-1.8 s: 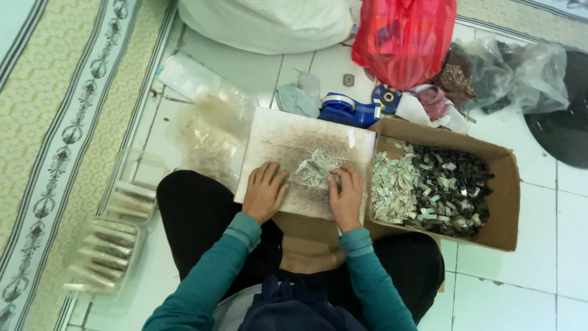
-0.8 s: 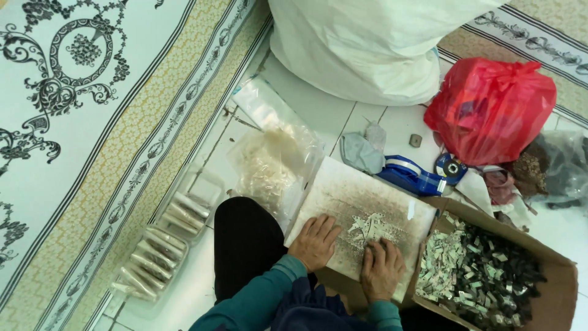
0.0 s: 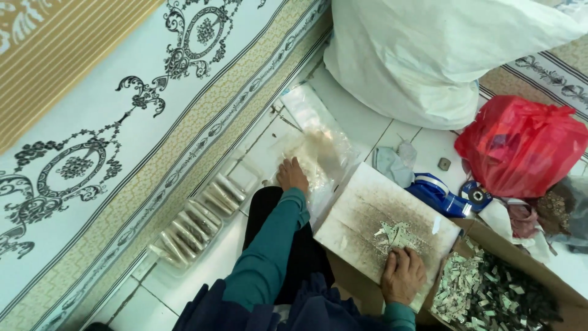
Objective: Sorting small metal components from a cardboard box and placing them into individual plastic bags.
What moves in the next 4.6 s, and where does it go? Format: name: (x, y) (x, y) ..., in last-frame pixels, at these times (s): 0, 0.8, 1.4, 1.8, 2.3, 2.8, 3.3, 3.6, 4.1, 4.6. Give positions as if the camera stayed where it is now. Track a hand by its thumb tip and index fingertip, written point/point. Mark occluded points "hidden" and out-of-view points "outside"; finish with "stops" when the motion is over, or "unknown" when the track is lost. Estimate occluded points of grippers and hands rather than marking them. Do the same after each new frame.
small clear plastic bag: (303, 175) (339, 214) (350, 245) (346, 233) (358, 251) (364, 253) (370, 248) (379, 247) (383, 248) (381, 243)
left hand: (297, 177)/(294, 158) (332, 216)/(338, 210) (351, 249)/(352, 249) (303, 211)/(314, 201) (363, 255)/(362, 229) (372, 250)/(372, 229) (358, 244)/(377, 231) (369, 236)/(390, 229) (378, 236)/(380, 241) (377, 235)/(385, 234)
right hand: (390, 255)/(395, 251) (395, 251)/(397, 229) (392, 248)/(358, 227) (373, 259)/(376, 251) (354, 255)/(369, 239) (367, 258)/(375, 244) (380, 254)/(390, 241) (400, 240)/(405, 235) (395, 252)/(399, 242) (417, 261)/(418, 255)

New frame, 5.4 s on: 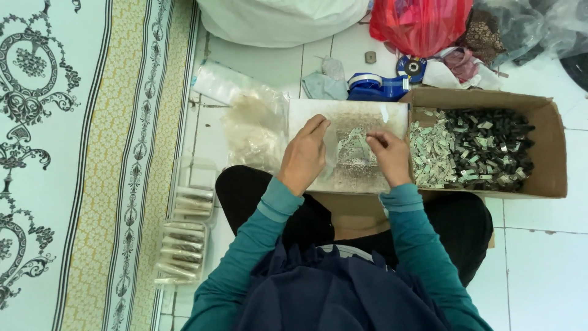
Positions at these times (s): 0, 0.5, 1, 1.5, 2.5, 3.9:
small clear plastic bag: (331, 152) (333, 145) (339, 149) (321, 137) (322, 141) (315, 140)
left hand: (321, 139)/(328, 121) (321, 137)/(330, 119) (333, 144)/(339, 126) (314, 123)/(322, 100) (306, 138)/(316, 110) (299, 143)/(302, 108)
right hand: (369, 139)/(370, 133) (371, 145)/(374, 142) (354, 142)/(356, 135) (326, 198)/(323, 176) (365, 142)/(365, 135) (337, 157)/(340, 143)

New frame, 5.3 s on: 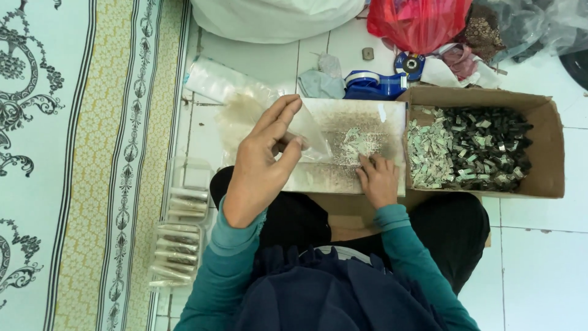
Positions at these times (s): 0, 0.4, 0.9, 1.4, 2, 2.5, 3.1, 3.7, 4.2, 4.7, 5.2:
small clear plastic bag: (311, 138) (331, 141) (347, 156) (337, 149) (344, 154) (354, 154) (329, 152) (346, 151) (345, 152) (344, 149) (348, 152)
bunch of small silvery metal strips: (357, 143) (357, 143) (361, 149) (357, 146) (361, 148) (358, 156) (352, 131) (360, 143) (355, 144) (366, 152) (342, 153)
left hand: (296, 142)/(298, 101) (322, 142)/(325, 107) (341, 155)/(342, 129) (329, 155)/(331, 125) (334, 156)/(336, 123) (346, 152)/(347, 124) (318, 160)/(320, 124) (342, 146)/(343, 120) (334, 147)/(335, 120) (335, 155)/(339, 118) (342, 148)/(343, 121)
right hand: (357, 168)/(361, 156) (355, 196)/(359, 183) (380, 169)/(376, 158) (377, 129)/(373, 120) (372, 152)/(373, 141) (381, 149)/(371, 137) (356, 137)/(352, 131) (378, 144)/(380, 137) (367, 138)/(367, 130) (373, 154)/(371, 150) (356, 146)/(352, 132)

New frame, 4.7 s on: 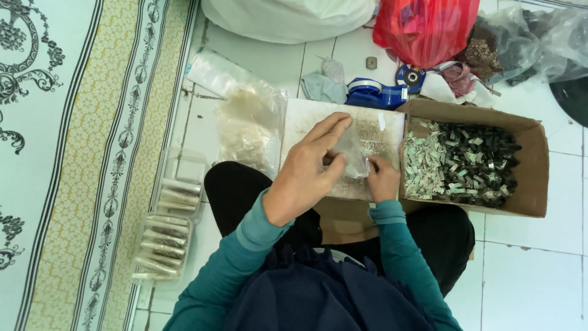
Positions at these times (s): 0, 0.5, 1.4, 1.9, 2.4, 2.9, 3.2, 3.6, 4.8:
small clear plastic bag: (350, 152) (350, 156) (340, 165) (345, 162) (344, 149) (342, 150) (344, 146) (346, 143) (348, 108)
bunch of small silvery metal strips: (366, 158) (351, 155) (359, 150) (357, 146) (329, 158) hidden hidden hidden hidden
left hand: (341, 157)/(348, 121) (345, 152)/(347, 125) (334, 162)/(335, 135) (338, 162)/(341, 132) (334, 153)/(334, 123) (335, 150)/(336, 113) (333, 146)/(334, 115) (339, 142)/(339, 111) (275, 136)/(282, 119)
right hand: (370, 160)/(368, 156) (359, 151)/(356, 137) (357, 154)/(364, 150) (362, 149)/(370, 130) (366, 139)/(372, 126) (346, 157)/(350, 148) (359, 149)/(363, 143) (357, 137)/(364, 126) (344, 116)/(346, 108)

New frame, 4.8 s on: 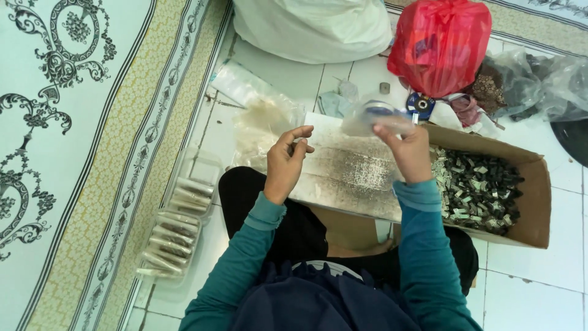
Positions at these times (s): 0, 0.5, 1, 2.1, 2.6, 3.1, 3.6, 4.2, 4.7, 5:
small clear plastic bag: (372, 121) (346, 197) (341, 214) (343, 183) (342, 178) (347, 178) stops
left hand: (302, 141)/(310, 126) (347, 166)/(349, 152) (361, 181)/(362, 158) (331, 192)/(333, 169) (336, 197)/(336, 192) (343, 194)/(340, 192) (343, 185)/(340, 183) (341, 189)/(341, 189) (341, 192)/(340, 189) (336, 181)/(340, 179)
right hand: (368, 128)/(370, 121) (351, 212)/(349, 204) (349, 221)/(343, 213) (351, 175)/(357, 175) (348, 174)/(361, 178) (344, 203)/(349, 186) (362, 189)/(362, 185) (361, 186)/(356, 184) (356, 194)/(358, 191) (361, 186)/(361, 180)

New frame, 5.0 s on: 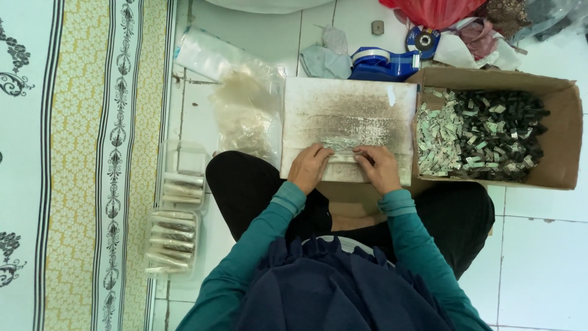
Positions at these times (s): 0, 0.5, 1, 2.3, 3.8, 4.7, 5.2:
small clear plastic bag: (341, 151) (339, 150) (343, 142) (347, 137) (346, 136) (340, 143) (346, 145)
left hand: (328, 156)/(332, 153) (330, 158)/(329, 154) (330, 145)/(346, 145) (323, 142)/(346, 136) (326, 140)/(346, 138) (329, 149)/(338, 149) (337, 159)/(340, 146)
right hand: (356, 157)/(355, 150) (353, 157)/(354, 152) (355, 145)/(360, 143) (409, 63)/(412, 59) (410, 68)/(415, 43) (355, 140)/(333, 116) (369, 137)/(375, 120)

